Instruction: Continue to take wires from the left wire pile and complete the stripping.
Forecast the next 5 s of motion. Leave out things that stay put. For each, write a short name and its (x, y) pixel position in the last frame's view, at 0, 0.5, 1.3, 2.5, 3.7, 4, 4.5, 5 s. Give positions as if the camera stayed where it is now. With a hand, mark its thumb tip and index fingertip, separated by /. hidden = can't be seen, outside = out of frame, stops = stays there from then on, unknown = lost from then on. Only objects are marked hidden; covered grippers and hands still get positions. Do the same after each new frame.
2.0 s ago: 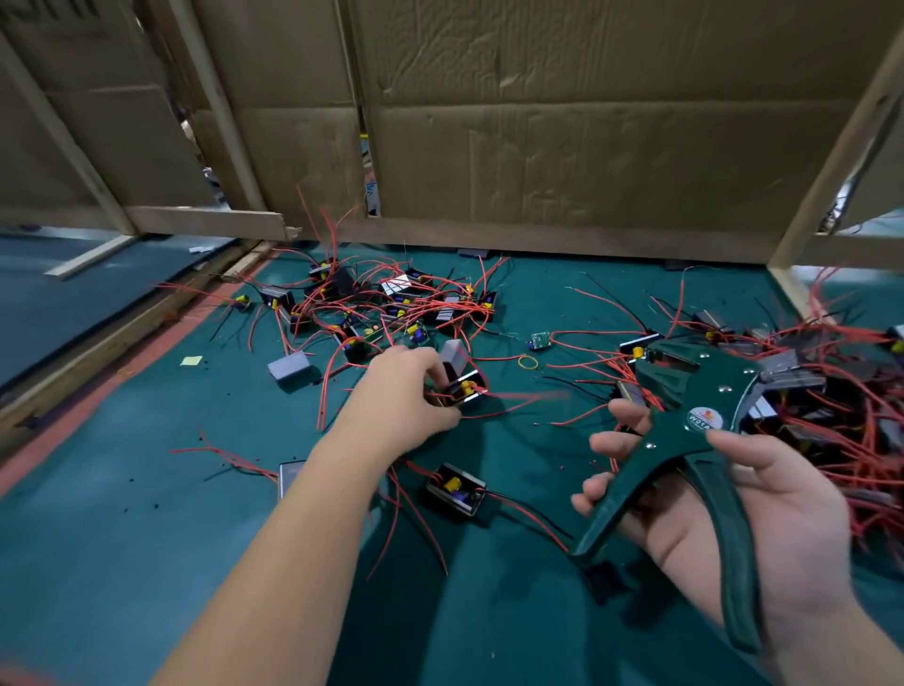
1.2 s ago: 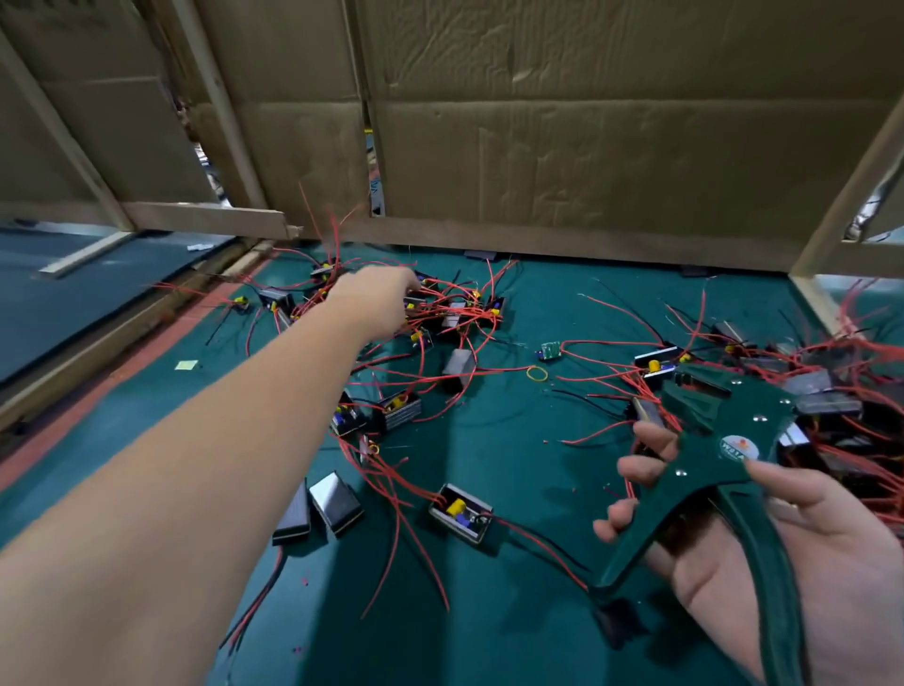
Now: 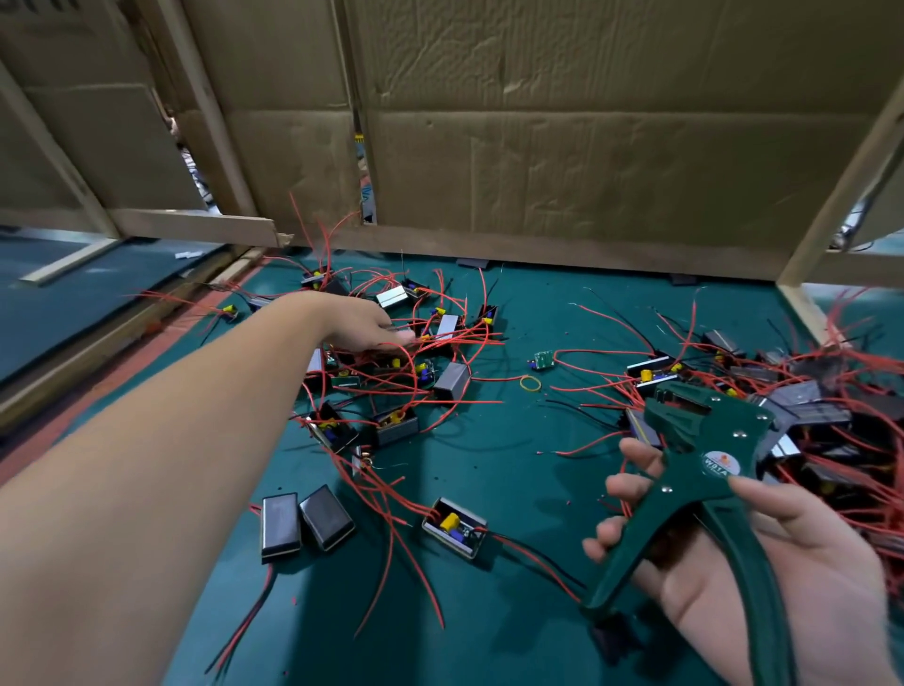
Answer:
green wire stripper: (701, 481) (698, 483) (701, 482) (718, 498) (716, 498) (718, 503) (699, 504) (695, 501)
open black module with red wires: hidden hidden (340, 194) (512, 418) (457, 462) stops
gray module with red wires: hidden hidden hidden hidden (448, 270) (372, 360) (372, 360) hidden
tangle of red-wired modules: (395, 347) (390, 353) (356, 369) (356, 369) (356, 369) (356, 369) (356, 369) (346, 353)
left hand: (417, 339)/(383, 348) (396, 351)/(359, 329) (373, 199)/(334, 190) (550, 383)/(566, 400) (387, 263)/(405, 230) (326, 517)/(348, 387) (335, 405)/(343, 395) (416, 370)/(415, 302)
right hand: (685, 491)/(595, 463) (681, 470)/(583, 450) (685, 471)/(581, 449) (770, 502)/(657, 455) (751, 487)/(637, 450) (772, 514)/(639, 456) (746, 507)/(619, 455) (740, 502)/(617, 455)

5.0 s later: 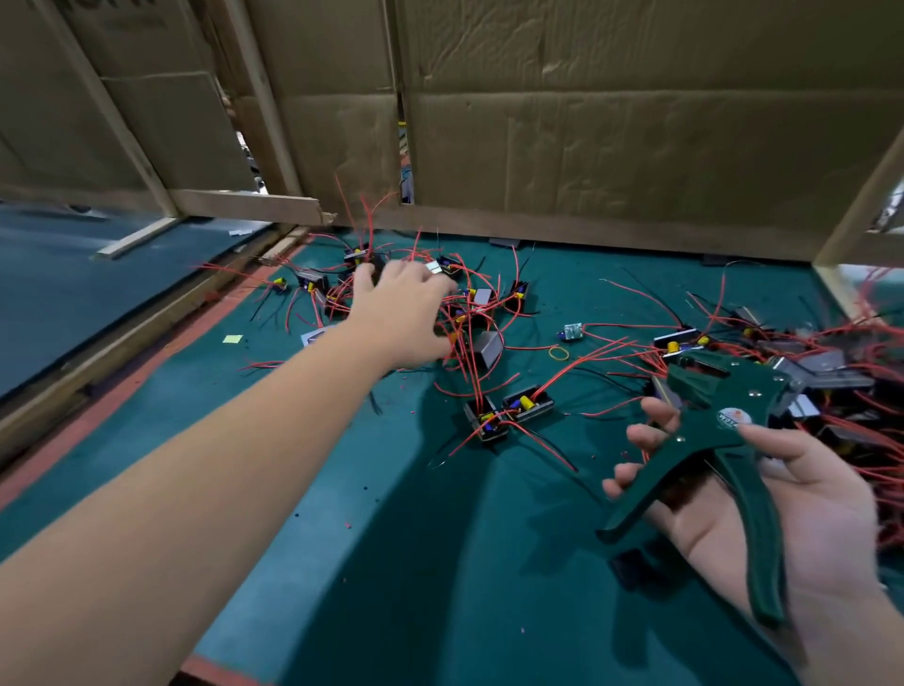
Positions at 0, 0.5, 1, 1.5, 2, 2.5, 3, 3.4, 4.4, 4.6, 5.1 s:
green wire stripper: (713, 438) (715, 433) (717, 432) (710, 425) (703, 418) (709, 436) (715, 430) (714, 433) (713, 428) (709, 430) (721, 423)
open black module with red wires: (528, 405) (528, 405) (528, 405) (528, 405) (528, 405) (528, 405) (528, 405) (528, 405) (538, 322) (514, 336) (564, 368)
tangle of red-wired modules: (395, 311) (387, 306) (348, 304) (362, 300) (362, 304) (346, 310) (341, 338) (352, 331) stops
left hand: (453, 336)/(453, 273) (538, 343)/(453, 267) (399, 302)/(390, 280) (516, 282)/(492, 240) (559, 286)/(468, 265) (452, 284)/(436, 283) (390, 260)/(342, 227) (511, 375)/(490, 389) (568, 339)/(542, 330) (547, 315)/(546, 317) (525, 353)/(576, 315)
right hand: (754, 436)/(642, 402) (765, 437)/(644, 395) (774, 443)/(643, 393) (766, 443)/(641, 398) (734, 411)/(626, 386) (708, 436)/(624, 425) (757, 439)/(654, 399) (747, 436)/(638, 397) (748, 436)/(636, 395) (740, 433)/(634, 392) (758, 435)/(633, 393)

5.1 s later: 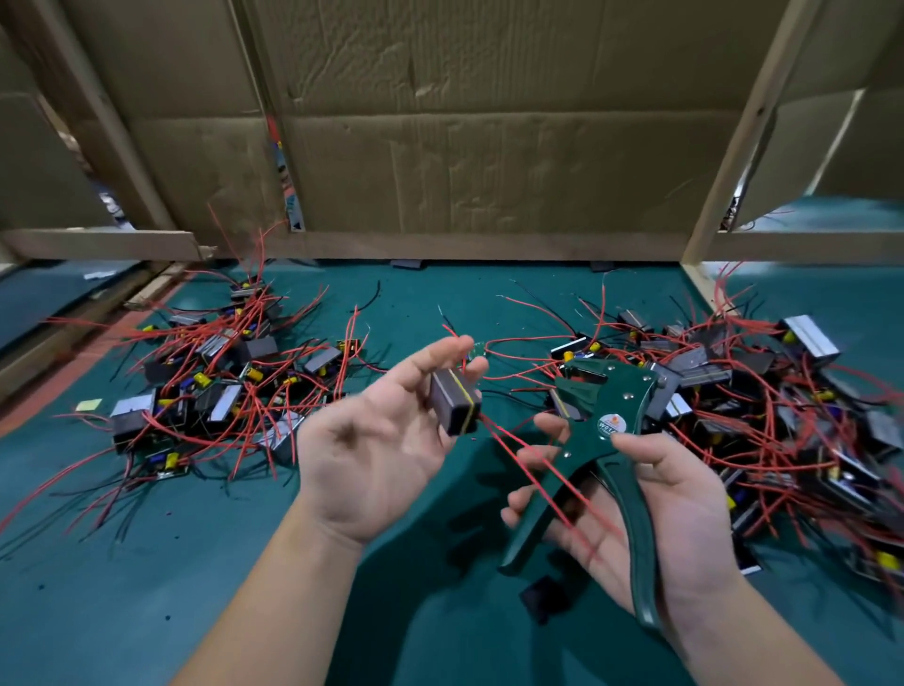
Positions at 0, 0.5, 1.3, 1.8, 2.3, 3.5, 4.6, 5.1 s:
green wire stripper: (597, 444) (593, 446) (547, 475) (554, 490) (557, 494) (534, 496) (568, 483) (561, 470)
open black module with red wires: (455, 400) (433, 454) hidden hidden hidden hidden hidden (475, 435)
left hand: (416, 387)/(458, 346) (458, 385)/(464, 366) (468, 395)/(465, 397) (454, 395)/(456, 412) (458, 403)/(452, 414) (444, 360)/(443, 376) (462, 372)/(484, 385) (373, 355)/(476, 364)
right hand: (624, 458)/(522, 418) (621, 465)/(518, 420) (563, 485)/(473, 490) (540, 511)/(495, 520) (537, 475)/(506, 537) (531, 508)/(469, 515) (567, 439)/(529, 524) (571, 454)/(478, 414)

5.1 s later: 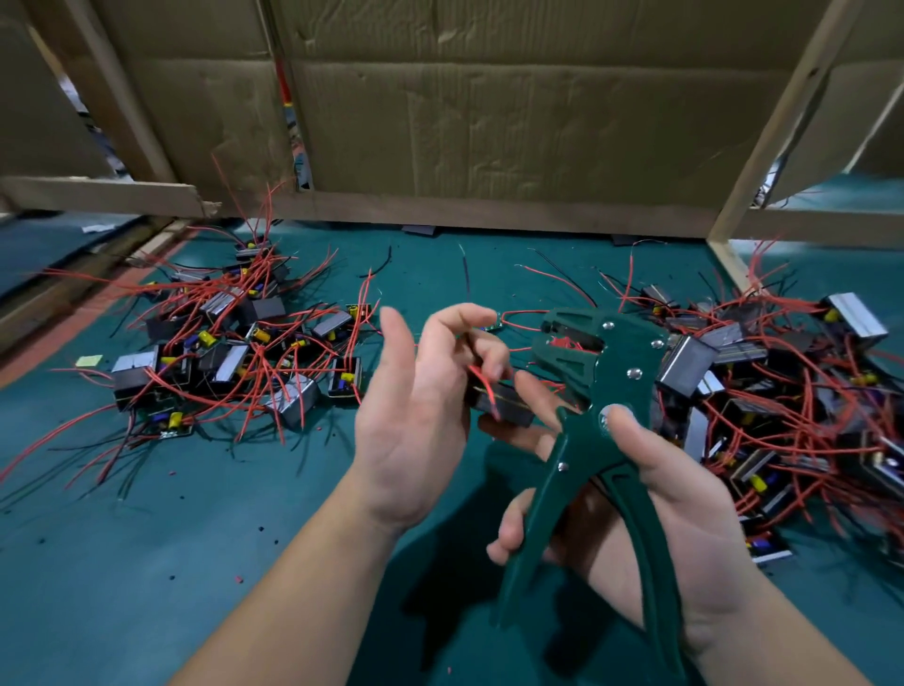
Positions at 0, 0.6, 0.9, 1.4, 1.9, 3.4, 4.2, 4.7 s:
green wire stripper: (600, 441) (741, 386) (714, 397) (658, 418) (634, 430) (587, 453) (585, 473) (596, 466)
open black module with red wires: (345, 378) (348, 370) (368, 314) (376, 343) (485, 438) hidden hidden hidden
left hand: (396, 311)/(504, 328) (363, 373)/(334, 364) (391, 319)/(354, 310) (425, 318)/(422, 322) (529, 384)/(544, 377) (494, 359)/(496, 373) (504, 365)/(492, 389) (511, 392)/(494, 414)
right hand: (617, 423)/(506, 380) (767, 360)/(678, 309) (721, 384)/(646, 315) (674, 419)/(562, 364) (645, 438)/(524, 393) (592, 484)/(486, 444) (570, 442)/(515, 504) (576, 405)/(548, 504)

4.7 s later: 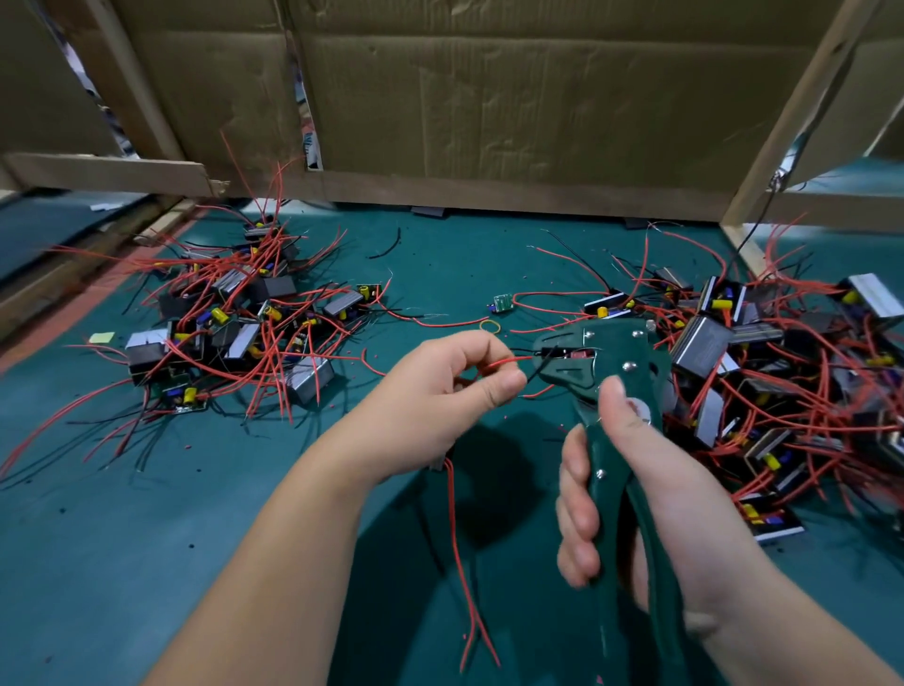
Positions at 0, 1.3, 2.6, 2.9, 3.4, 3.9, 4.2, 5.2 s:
green wire stripper: (614, 438) (610, 389) (645, 381) (644, 382) (600, 405) (582, 427) (584, 425) (637, 380)
open black module with red wires: hidden (438, 447) (455, 449) (445, 441) (426, 427) (417, 429) (417, 430) (541, 318)
left hand: (527, 368)/(510, 390) (493, 337)/(470, 333) (474, 365)/(490, 362) (546, 379)/(542, 373) (500, 340)/(506, 343) (494, 341)/(495, 346) (485, 338)/(491, 349) (365, 262)/(450, 266)
right hand: (596, 377)/(564, 477) (582, 401)/(555, 344) (626, 398)/(545, 363) (621, 409)/(547, 359) (592, 438)/(516, 424) (567, 435)/(524, 471) (576, 425)/(530, 475) (597, 432)/(553, 369)

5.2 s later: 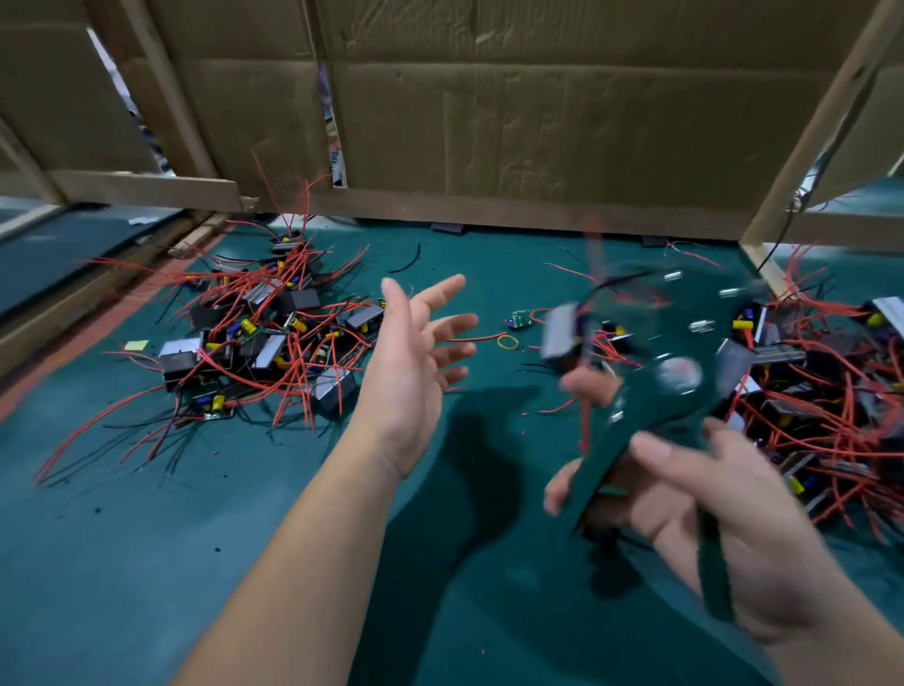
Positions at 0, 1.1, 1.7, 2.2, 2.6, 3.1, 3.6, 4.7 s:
green wire stripper: (657, 399) (710, 385) (706, 386) (702, 388) (693, 388) (692, 387) (695, 390) (684, 389)
ribbed gray module with red and black wires: hidden (371, 395) (353, 297) (338, 266) (486, 351) (482, 365) hidden (497, 450)
left hand: (390, 279)/(472, 283) (336, 308)/(345, 282) (353, 271)/(353, 263) (310, 257)/(333, 247) (489, 359)/(497, 321) (491, 324)/(488, 339) (543, 409)/(540, 416) (549, 391)/(546, 402)
right hand: (618, 449)/(573, 386) (692, 433)/(634, 358) (692, 439)/(629, 359) (706, 440)/(612, 355) (696, 431)/(604, 359) (712, 443)/(600, 361) (679, 437)/(597, 363) (693, 449)/(587, 369)

